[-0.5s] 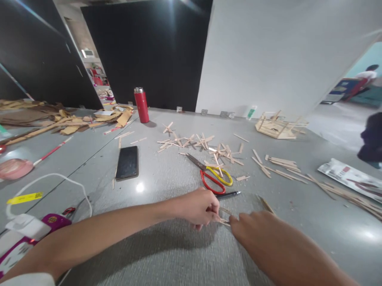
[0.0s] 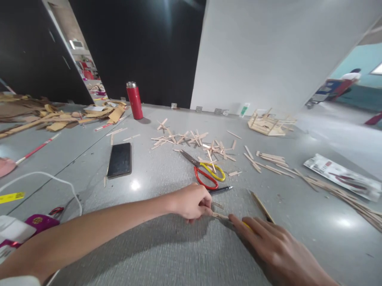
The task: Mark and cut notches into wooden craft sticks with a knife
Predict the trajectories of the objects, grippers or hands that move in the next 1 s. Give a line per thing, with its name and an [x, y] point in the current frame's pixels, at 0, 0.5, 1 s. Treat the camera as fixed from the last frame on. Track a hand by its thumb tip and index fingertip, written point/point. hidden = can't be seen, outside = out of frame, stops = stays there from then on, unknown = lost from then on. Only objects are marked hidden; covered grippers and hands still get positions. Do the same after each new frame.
yellow utility knife: [244, 225] [237, 219] hidden
right hand: [257, 235]/[231, 218] [252, 230]/[234, 230] [259, 228]/[237, 224]

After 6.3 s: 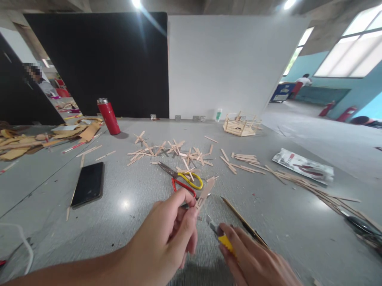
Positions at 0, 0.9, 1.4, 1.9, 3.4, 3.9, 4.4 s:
wooden craft stick with marked slot: [205, 193] [193, 204] stops
yellow utility knife: [226, 241] [271, 276] stops
slim gold craft knife: [244, 222] [228, 217] [219, 223] [208, 230] [211, 236] [214, 234] [214, 238]
left hand: [201, 207]/[196, 221] [201, 215]/[201, 228] [198, 215]/[196, 239] [197, 215]/[194, 240] [196, 218]/[187, 240] stops
right hand: [229, 244]/[216, 230] [237, 221]/[243, 235] unknown

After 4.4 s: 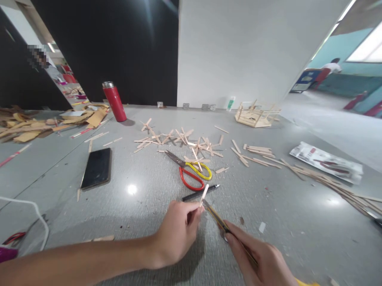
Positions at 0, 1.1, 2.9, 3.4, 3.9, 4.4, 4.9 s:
slim gold craft knife: [229, 233] [224, 232] [224, 234] [224, 234] [224, 234] [219, 228] [217, 229]

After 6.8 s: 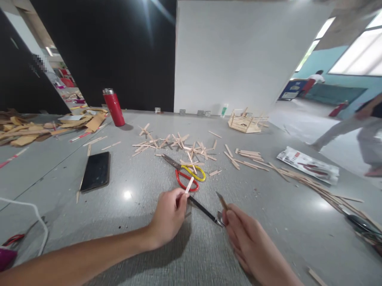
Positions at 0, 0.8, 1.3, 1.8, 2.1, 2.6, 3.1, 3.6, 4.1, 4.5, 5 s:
wooden craft stick with marked slot: [189, 186] [219, 200] [219, 201] [224, 207] [225, 213] [202, 229] [198, 227] stops
slim gold craft knife: [224, 206] [248, 223] [248, 225] [233, 201] [239, 197] [244, 212] [250, 234] [254, 238] [257, 244] stops
left hand: [190, 194]/[189, 208] [214, 214]/[221, 227] [216, 215]/[224, 231] [213, 213]/[222, 229] [211, 213]/[213, 233] [194, 230]/[189, 236] [197, 230]/[188, 232] [197, 231]/[188, 232] [195, 230]/[187, 232] [195, 231]/[187, 230] [197, 230]/[187, 234]
right hand: [225, 211]/[222, 232] [239, 221]/[229, 217] [239, 224]/[229, 218] [239, 207]/[236, 214] [242, 199]/[236, 190] [222, 235]/[207, 225] [219, 238]/[206, 230] [216, 238]/[203, 229] [215, 236]/[203, 227] [214, 235]/[204, 231] [216, 237]/[203, 231]

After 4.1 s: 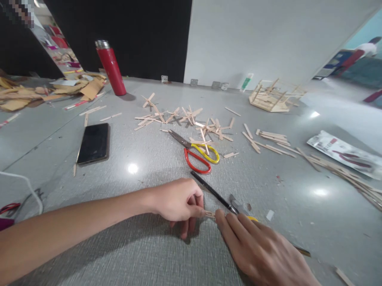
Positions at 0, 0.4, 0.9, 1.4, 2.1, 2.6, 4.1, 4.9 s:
slim gold craft knife: [298, 249] [293, 248] [296, 249] [297, 246] [301, 252] [295, 243] [285, 226] [287, 227]
right hand: [237, 229]/[218, 215] [233, 226]/[217, 218] [235, 228]/[216, 218] [238, 225]/[219, 220] [239, 226]/[219, 219] [234, 225]/[216, 218] [243, 223]/[223, 218] [238, 217]/[222, 222]

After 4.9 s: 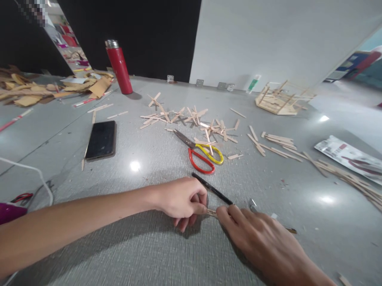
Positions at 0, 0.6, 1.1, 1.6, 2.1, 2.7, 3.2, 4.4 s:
wooden craft stick with marked slot: [212, 213] [219, 213] [221, 217] [218, 229] [214, 224] [213, 223] [213, 223] [218, 201]
slim gold craft knife: [291, 230] [275, 213] [248, 183] [280, 217] [275, 249] [273, 248] [267, 236] [264, 210]
left hand: [206, 213]/[201, 213] [213, 217]/[201, 213] [223, 220]/[202, 214] [213, 224]/[205, 222] [211, 220]/[202, 220] [211, 221]/[202, 220] [215, 224]/[199, 221] [216, 202]/[209, 211]
right hand: [240, 218]/[225, 222] [248, 219]/[228, 217] [258, 202]/[236, 187] [244, 200]/[232, 217] [221, 220]/[227, 243] [217, 225]/[231, 240] [211, 210]/[231, 231] [225, 192]/[230, 213]

